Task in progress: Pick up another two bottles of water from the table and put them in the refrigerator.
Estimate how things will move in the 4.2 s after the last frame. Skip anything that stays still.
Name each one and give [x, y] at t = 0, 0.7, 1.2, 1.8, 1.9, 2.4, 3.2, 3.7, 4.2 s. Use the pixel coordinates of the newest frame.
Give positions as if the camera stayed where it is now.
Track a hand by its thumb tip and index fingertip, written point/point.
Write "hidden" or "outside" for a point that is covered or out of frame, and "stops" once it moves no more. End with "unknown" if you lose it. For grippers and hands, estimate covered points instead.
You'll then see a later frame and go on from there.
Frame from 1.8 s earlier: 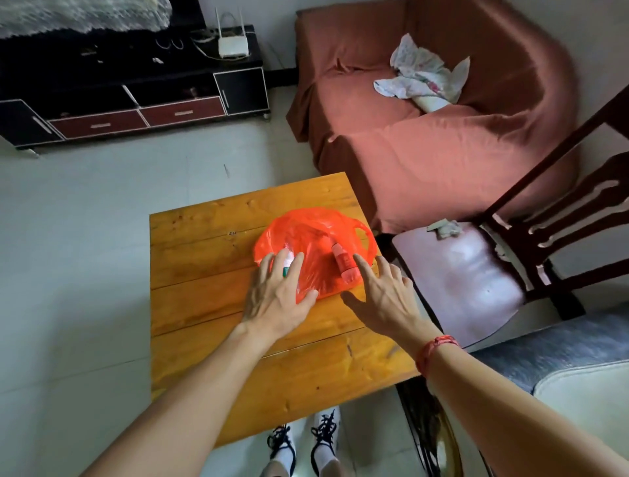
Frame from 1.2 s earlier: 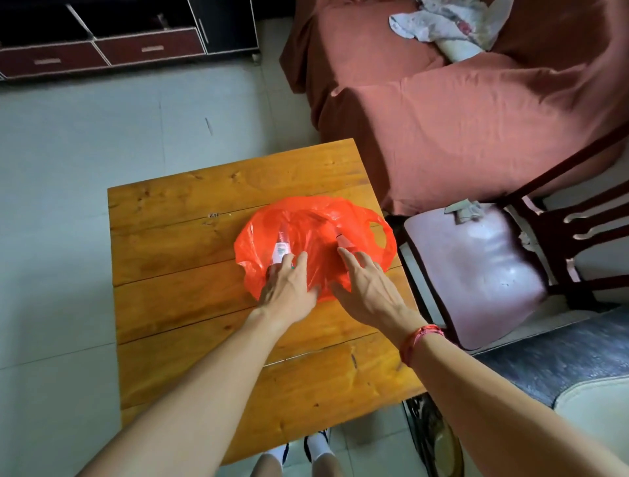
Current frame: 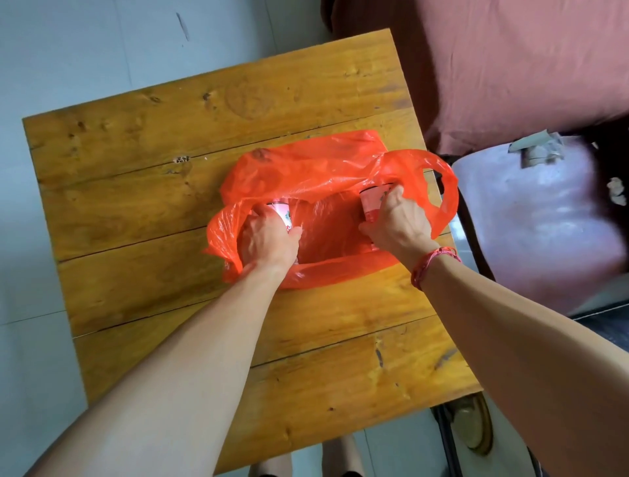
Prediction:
green-capped water bottle: [281, 218] [299, 218] [292, 251] hidden hidden hidden hidden hidden hidden
red-capped water bottle with red label: [374, 205] [372, 210] [367, 250] hidden hidden hidden hidden hidden hidden
orange-red plastic bag: [319, 207] [319, 207] [307, 231] hidden hidden hidden hidden hidden hidden
left hand: [299, 226]/[258, 209] [323, 215]/[297, 213] [332, 242]/[286, 228] unknown
right hand: [366, 224]/[397, 195] [354, 211]/[381, 207] [345, 233]/[368, 248] unknown

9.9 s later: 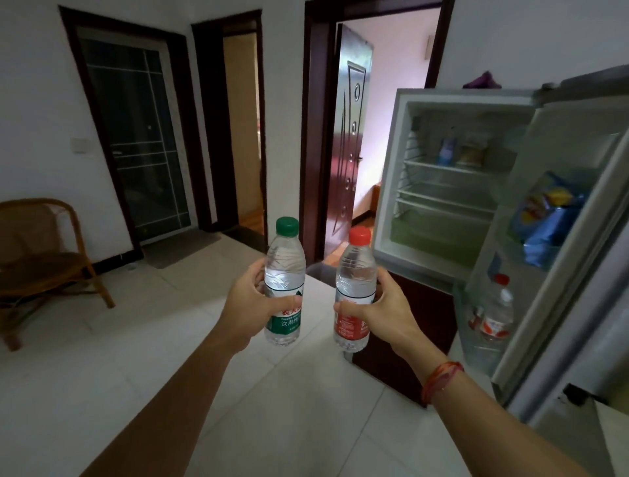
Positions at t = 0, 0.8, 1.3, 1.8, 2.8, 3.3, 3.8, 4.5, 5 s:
green-capped water bottle: [285, 283] [311, 215] [353, 201] [405, 203] [458, 229] [475, 244] [479, 266] [480, 276] [478, 270]
red-capped water bottle with red label: [355, 291] [349, 218] [382, 206] [423, 210] [466, 242] [479, 254] [482, 281] [485, 284] [482, 279]
left hand: [299, 300]/[283, 262] [318, 219]/[313, 205] [356, 209]/[355, 194] [402, 209]/[407, 196] [450, 233]/[465, 221] [466, 248]/[482, 236] [470, 269]/[486, 260] [473, 279]/[489, 271] [469, 270]/[486, 262]
right hand: [336, 310]/[352, 271] [339, 227]/[350, 212] [372, 213]/[384, 202] [412, 214]/[429, 206] [452, 240]/[478, 240] [464, 254]/[491, 252] [469, 277]/[490, 281] [474, 281]/[497, 285] [472, 274]/[492, 280]

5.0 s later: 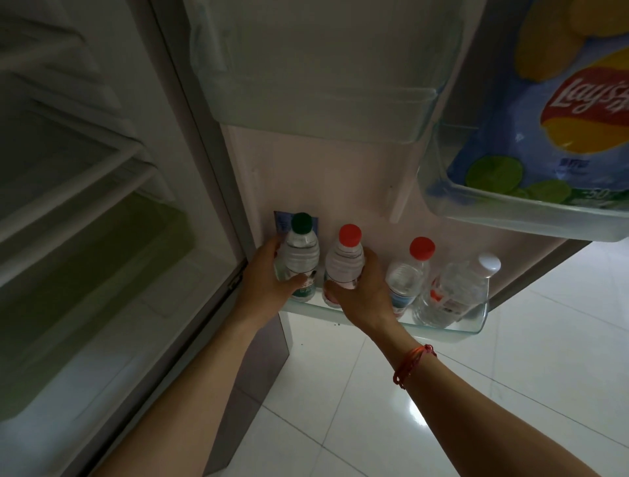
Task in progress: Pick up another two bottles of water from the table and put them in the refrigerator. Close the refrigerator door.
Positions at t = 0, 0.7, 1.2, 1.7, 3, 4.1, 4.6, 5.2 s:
maroon upper refrigerator door: [393, 128] [393, 128] [393, 128] [393, 128] [393, 128] [393, 128] [378, 56] [366, 67]
left hand: [311, 277]/[294, 238] [255, 337]/[208, 288] [112, 452]/[36, 386] outside unknown
right hand: [323, 276]/[348, 251] [303, 329]/[330, 265] [204, 379]/[207, 285] [198, 428]/[189, 319] outside outside outside [617, 232]/outside

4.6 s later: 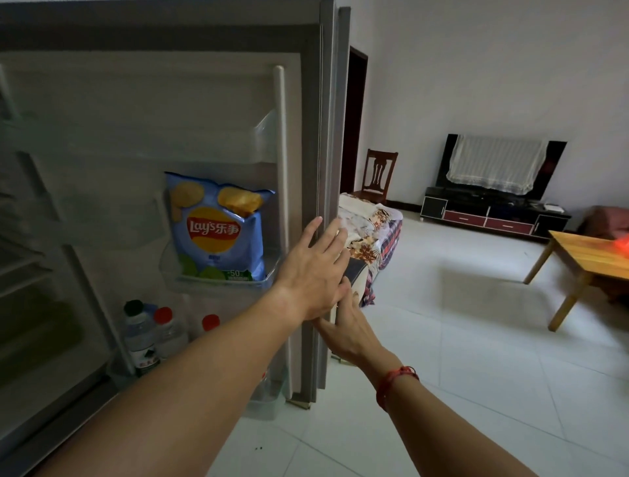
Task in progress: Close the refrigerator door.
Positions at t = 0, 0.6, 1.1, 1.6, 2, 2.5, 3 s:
maroon upper refrigerator door: [182, 207] [177, 213] [169, 246] [107, 285] outside outside outside
left hand: [352, 279]/[347, 241] [336, 283]/[325, 247] [295, 346]/[299, 284] outside/[91, 417] outside unknown
right hand: [301, 306]/[340, 272] [296, 301]/[328, 273] [273, 361]/[311, 322] outside/[152, 433] outside outside outside

